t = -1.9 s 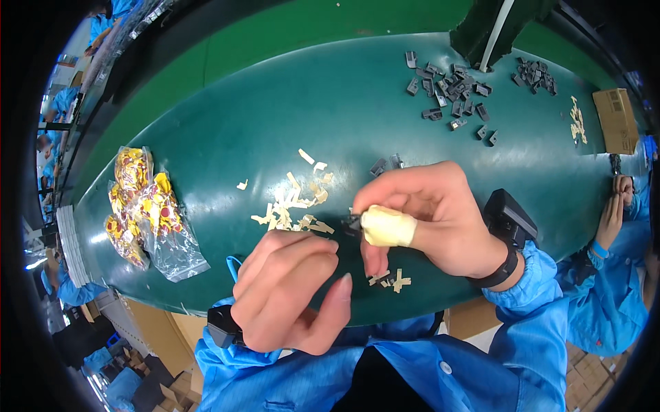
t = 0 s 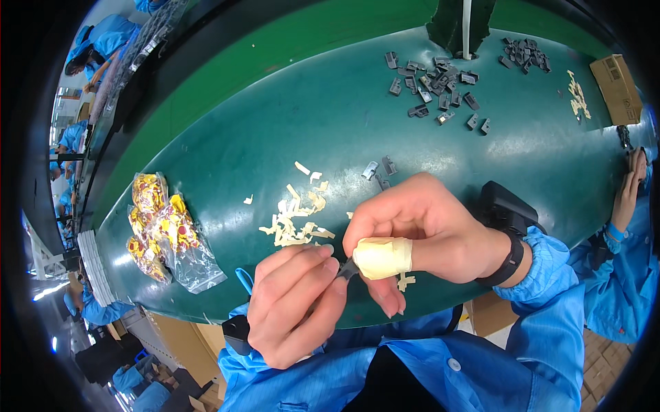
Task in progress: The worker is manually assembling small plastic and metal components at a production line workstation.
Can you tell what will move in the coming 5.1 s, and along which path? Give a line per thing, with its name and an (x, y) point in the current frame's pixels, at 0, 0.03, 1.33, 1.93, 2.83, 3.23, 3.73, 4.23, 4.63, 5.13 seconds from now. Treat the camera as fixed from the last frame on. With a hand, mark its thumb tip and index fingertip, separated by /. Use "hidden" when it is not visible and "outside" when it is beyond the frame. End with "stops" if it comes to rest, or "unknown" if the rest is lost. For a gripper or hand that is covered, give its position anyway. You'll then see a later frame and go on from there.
small black plastic housing: (349, 269) (349, 268) (343, 228) (346, 226) (345, 237) (344, 238) hidden hidden hidden hidden
left hand: (345, 281)/(341, 283) (344, 280)/(341, 280) (321, 236)/(325, 204) (331, 234)/(334, 211) (349, 256)/(339, 226) (338, 254)/(336, 223) (337, 242)/(329, 220) (317, 234)/(320, 226) (428, 352)/(405, 355) outside/(330, 411)
right hand: (367, 257)/(356, 268) (368, 256)/(357, 267) (366, 230)/(358, 238) (364, 227)/(359, 242) (369, 239)/(362, 246) (369, 242)/(359, 246) (359, 251)/(361, 254) (461, 102)/(439, 99) (463, 87)/(452, 92) (451, 94)/(439, 97)

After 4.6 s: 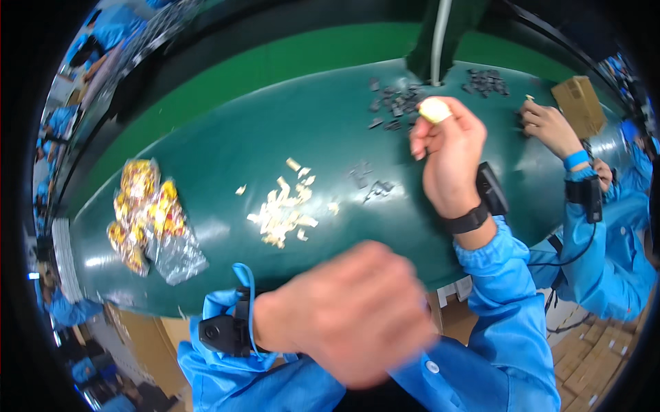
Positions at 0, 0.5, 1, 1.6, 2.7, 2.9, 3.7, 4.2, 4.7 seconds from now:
thin flex strip with cream backing: (370, 256) (370, 256) (370, 256) (370, 256) (370, 256) (370, 256) (371, 259) (364, 248) (353, 232)
left hand: (413, 307)/(391, 313) (318, 360)/(336, 337) (361, 266)/(369, 245) (358, 263)/(360, 253) (363, 261)/(369, 250) (363, 261)/(367, 253) (358, 263)/(363, 256) (356, 256)/(359, 251) (341, 244)/(343, 234)
right hand: (434, 105)/(425, 109) (424, 110)/(415, 112) (425, 114)/(415, 113) (421, 116)/(412, 117) (410, 124)/(399, 125) (410, 123)/(400, 125) (403, 131)/(394, 133) (403, 137)/(394, 134) (352, 221)/(354, 243)

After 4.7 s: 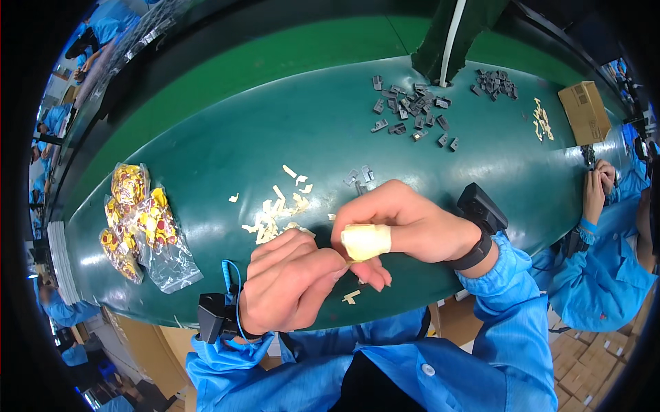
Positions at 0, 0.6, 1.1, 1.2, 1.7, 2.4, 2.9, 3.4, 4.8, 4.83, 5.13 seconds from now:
thin flex strip with cream backing: (350, 263) (338, 234) (339, 225) (338, 224) (333, 222) (338, 223) (337, 225) (334, 226) (333, 226) (333, 226) (348, 226)
left hand: (337, 264)/(338, 257) (330, 236)/(330, 227) (336, 240)/(335, 228) (333, 239)/(333, 229) (321, 233)/(324, 226) (329, 230)/(331, 224) (327, 229)/(333, 225) (326, 230)/(334, 225) (324, 234)/(330, 247) (324, 236)/(330, 248) (328, 237)/(329, 229)
right hand: (348, 243)/(350, 264) (347, 236)/(337, 231) (346, 215)/(342, 213) (346, 217)/(341, 213) (351, 219)/(341, 218) (348, 230)/(340, 229) (352, 228)/(346, 231) (352, 229)/(348, 233) (355, 236)/(346, 222) (353, 234)/(346, 221) (362, 219)/(348, 210)

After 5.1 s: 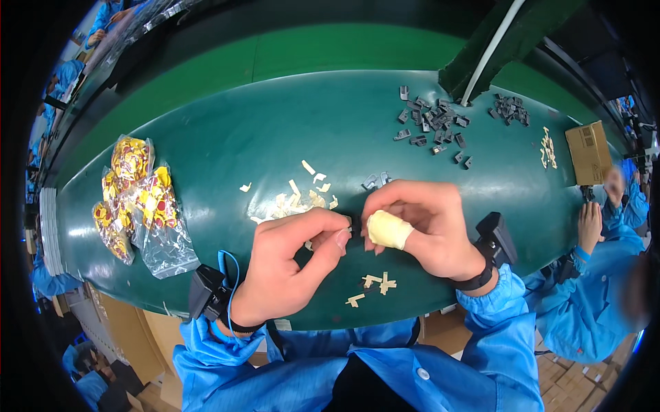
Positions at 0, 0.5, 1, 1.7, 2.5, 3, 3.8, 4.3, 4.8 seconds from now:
thin flex strip with cream backing: (364, 231) (423, 154) (416, 149) (402, 182) (371, 209) stops
small black plastic housing: (369, 182) (369, 182) (370, 179) (364, 228) (356, 208) (362, 209) stops
left hand: (343, 240)/(343, 232) (318, 213)/(321, 220) (358, 190)/(357, 184) (365, 242)/(366, 211) (349, 222)/(345, 198) (352, 228)/(345, 200) stops
right hand: (379, 226)/(366, 215) (428, 169)/(423, 159) (419, 166)/(416, 160) (408, 195)/(403, 187) (388, 223)/(382, 215) (384, 221)/(385, 213) stops

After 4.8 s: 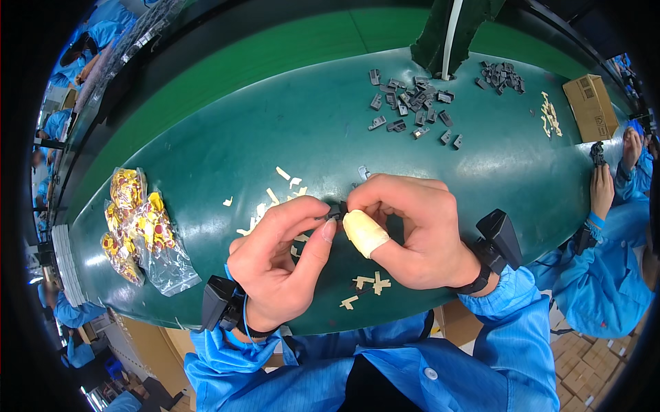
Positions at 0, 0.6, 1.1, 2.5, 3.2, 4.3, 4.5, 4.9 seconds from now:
thin flex strip with cream backing: (343, 208) (345, 210) (344, 212) (342, 211) (345, 235) (323, 247) (325, 250) (320, 231)
small black plastic housing: (334, 212) (337, 216) (336, 219) (332, 219) (335, 237) (340, 247) (337, 254) (335, 238)
left hand: (327, 230)/(318, 205) (323, 226)/(321, 205) (324, 227)/(324, 207) (333, 245)/(337, 231) (335, 241)/(332, 216) (346, 264)/(332, 242) (344, 267)/(334, 246) (329, 248)/(332, 228)
right hand: (357, 225)/(358, 214) (357, 225)/(354, 218) (356, 224)/(353, 226) (356, 229)/(328, 201) (362, 243)/(346, 229) (357, 248)/(345, 243) (352, 252)/(344, 246) (352, 238)/(344, 233)

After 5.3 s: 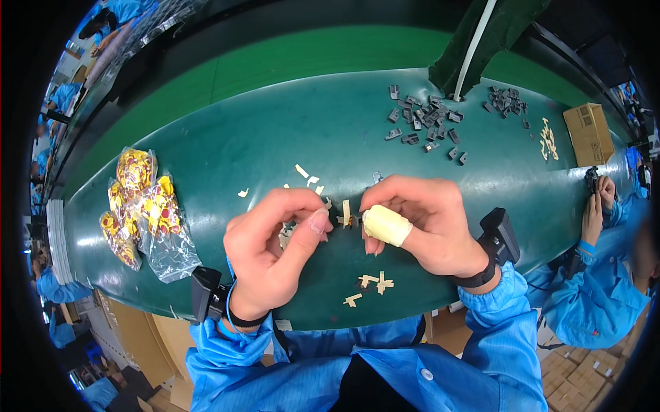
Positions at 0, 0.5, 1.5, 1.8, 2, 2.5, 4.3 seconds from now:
thin flex strip with cream backing: (345, 214) (347, 219) (350, 215) (349, 217) (349, 214) (346, 215) (349, 229)
left hand: (325, 221)/(327, 210) (338, 224)/(341, 215) (339, 224)/(346, 215) (337, 223)/(347, 214) (337, 222)/(347, 210) (335, 223)/(345, 210) (339, 228)/(351, 216)

